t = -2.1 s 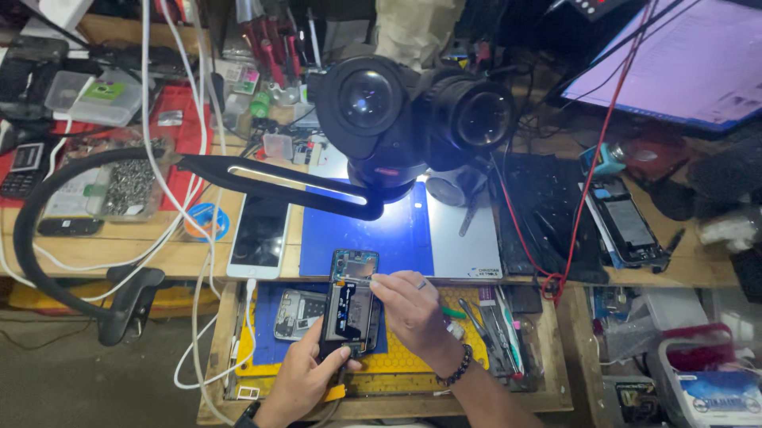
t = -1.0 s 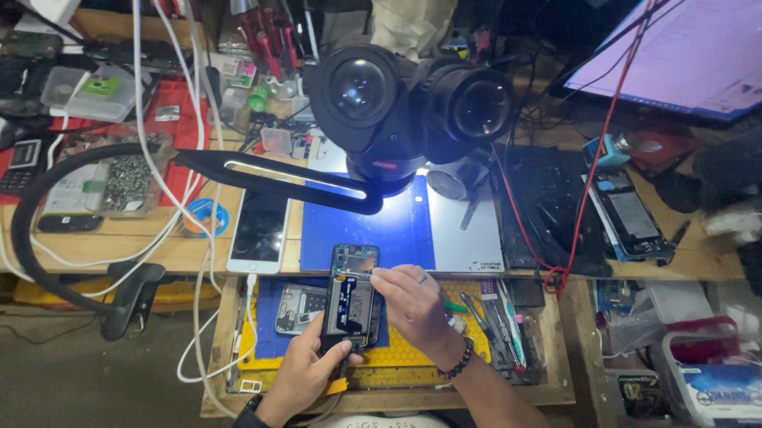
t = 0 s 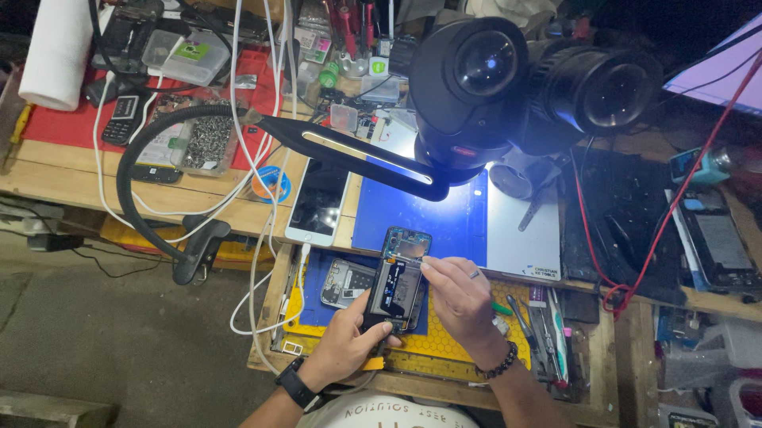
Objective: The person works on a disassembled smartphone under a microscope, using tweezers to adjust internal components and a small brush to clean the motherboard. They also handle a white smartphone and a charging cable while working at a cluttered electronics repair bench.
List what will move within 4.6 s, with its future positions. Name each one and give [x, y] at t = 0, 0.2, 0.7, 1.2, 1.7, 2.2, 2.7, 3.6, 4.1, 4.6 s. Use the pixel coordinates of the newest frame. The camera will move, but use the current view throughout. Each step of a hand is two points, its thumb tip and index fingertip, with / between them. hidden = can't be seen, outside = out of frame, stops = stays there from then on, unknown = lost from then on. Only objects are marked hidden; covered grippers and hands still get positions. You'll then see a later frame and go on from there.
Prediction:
disassembled black smartphone: [396, 281] [397, 281] [397, 281] [398, 281] [397, 280] [397, 280] [408, 286] [427, 289] [391, 284] [418, 287]
metal tweezers: [418, 262] [417, 262] [418, 262] [418, 263] [417, 261] [464, 270] [477, 319] [448, 319] [451, 323] [477, 319]
left hand: [388, 326]/[392, 293] [386, 326]/[392, 293] [388, 326]/[392, 293] [388, 325]/[393, 292] [388, 325]/[393, 293] [387, 324]/[393, 301] [394, 334]/[399, 296] [448, 320]/[428, 252] [370, 271]/[420, 276] [430, 317]/[425, 252]
right hand: [432, 275]/[426, 265] [432, 275]/[425, 265] [432, 275]/[425, 266] [432, 275]/[425, 265] [433, 276]/[425, 265] [456, 268]/[463, 254] [455, 326]/[450, 318] [429, 320]/[421, 323] [433, 330]/[432, 310] [486, 312]/[474, 304]

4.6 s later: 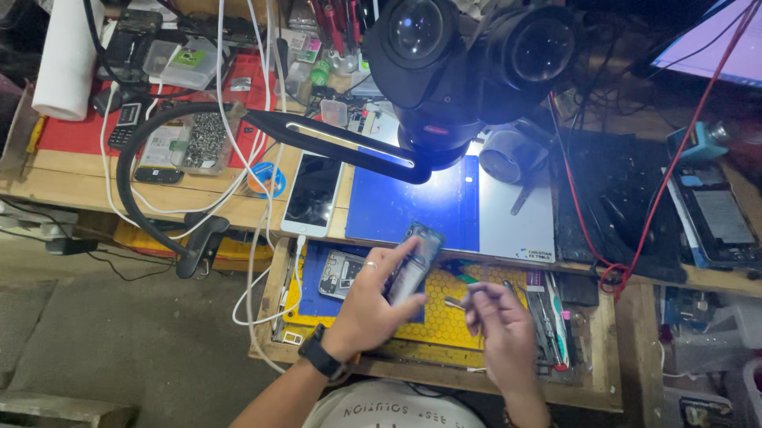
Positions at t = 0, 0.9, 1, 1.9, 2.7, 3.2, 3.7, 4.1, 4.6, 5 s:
disassembled black smartphone: [408, 271] [438, 293] [437, 293] [438, 304] [439, 301] [436, 306] [431, 307] [433, 304] [441, 308] [442, 311]
metal tweezers: [473, 303] [503, 287] [514, 289] [458, 288] [485, 293] [465, 302] [467, 301] [478, 296] [491, 296] [482, 290]
gray charging cable with yellow tag: [249, 297] [241, 302] [241, 303] [232, 292] stops
left hand: [422, 300]/[414, 235] [438, 329]/[423, 256] [437, 328]/[425, 259] [425, 338]/[428, 270] [425, 340]/[436, 292] [426, 345]/[426, 284] [423, 343]/[426, 282] [425, 343]/[423, 280] [428, 345]/[435, 289] [428, 348]/[437, 291]
right hand: [481, 295]/[470, 288] [518, 285]/[509, 278] [539, 283]/[528, 280] [445, 288]/[447, 279] [464, 292]/[469, 275] [449, 302]/[449, 284] [443, 307]/[441, 288] [456, 302]/[452, 279] [461, 293]/[471, 275] [454, 295]/[467, 284]

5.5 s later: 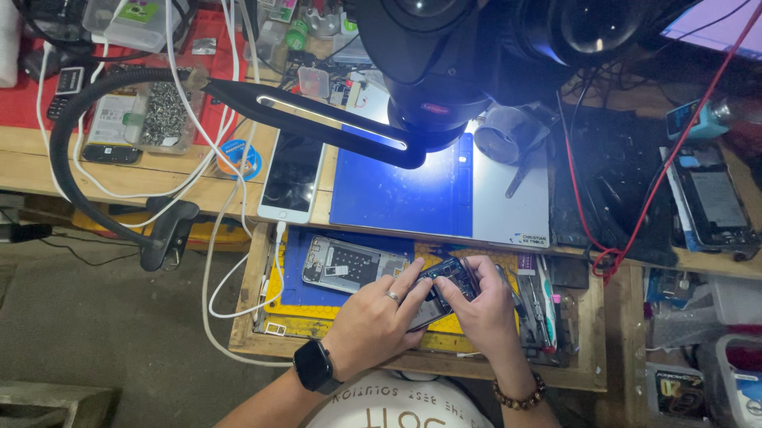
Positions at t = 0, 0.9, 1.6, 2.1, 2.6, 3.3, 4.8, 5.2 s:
disassembled black smartphone: [431, 297] [431, 296] [423, 294] [412, 264] stops
metal tweezers: [473, 278] [475, 282] [485, 269] [493, 259] [474, 252] [448, 275] stops
left hand: [415, 337]/[426, 280] [419, 334]/[434, 280] [407, 336]/[423, 277] [409, 295]/[415, 242] stops
right hand: [441, 280]/[456, 271] [452, 272]/[456, 266] [497, 267]/[481, 266] [493, 261]/[491, 250] [470, 252]/[476, 244] [439, 268]/[449, 264] stops

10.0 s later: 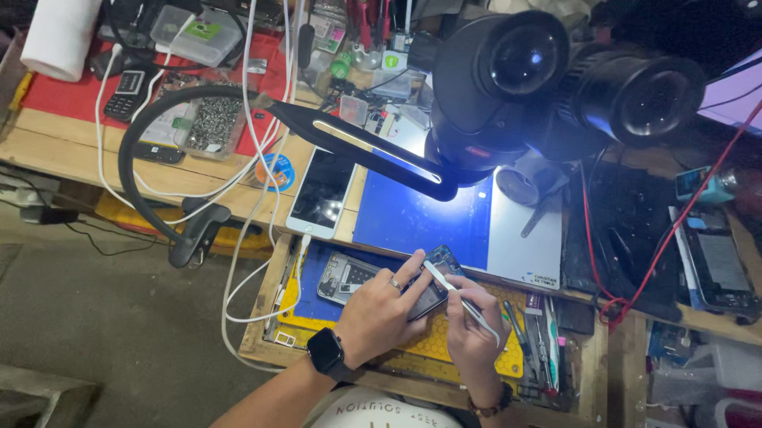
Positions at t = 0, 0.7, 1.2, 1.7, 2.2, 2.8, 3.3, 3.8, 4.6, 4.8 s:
disassembled black smartphone: [429, 287] [427, 286] [427, 287] [426, 286] [387, 281] [362, 260] [372, 250] [372, 243] [381, 231] [383, 231]
metal tweezers: [462, 300] [463, 300] [462, 302] [463, 299] [556, 339] [456, 328] [467, 356] stops
gray charging cable with yellow tag: [227, 285] [227, 285] [227, 285] [227, 285] [233, 287] [238, 292] [267, 274] [272, 267] stops
left hand: [421, 320]/[428, 270] [419, 322]/[429, 269] [418, 321]/[430, 269] [420, 321]/[429, 269] [394, 294]/[410, 245] [343, 256]/[388, 251] [380, 245]/[367, 213] [382, 224]/[359, 200] [398, 226]/[367, 202] [400, 225]/[369, 200]
right hand: [452, 292]/[461, 292] [452, 292]/[461, 291] [451, 293]/[460, 291] [450, 290]/[459, 289] [545, 330]/[540, 326] [453, 343]/[465, 324] [380, 318]/[377, 311] [389, 320]/[387, 317] [394, 301]/[389, 304] [394, 301]/[389, 305]

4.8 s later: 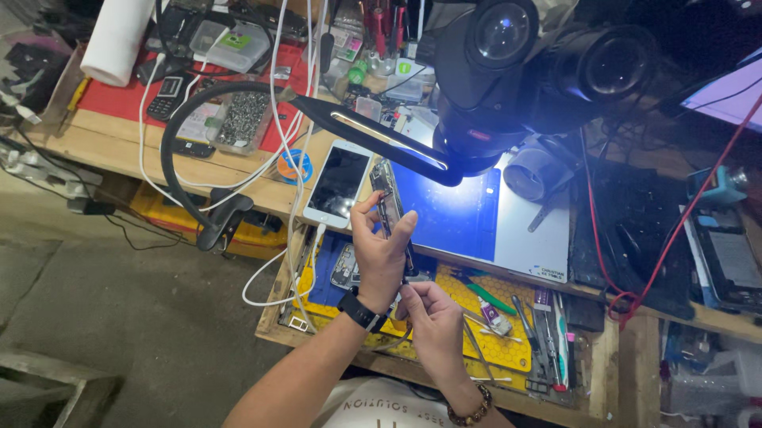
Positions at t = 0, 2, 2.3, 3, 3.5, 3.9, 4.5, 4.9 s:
disassembled black smartphone: [394, 222] hidden [374, 232] [416, 255] [454, 255] [437, 246] [432, 233] [431, 235]
metal tweezers: [476, 346] hidden hidden hidden [480, 322] [502, 285] [477, 242] [471, 244]
gray charging cable with yellow tag: [290, 256] hidden hidden [282, 214] [274, 232] [267, 231] [259, 224] [259, 224]

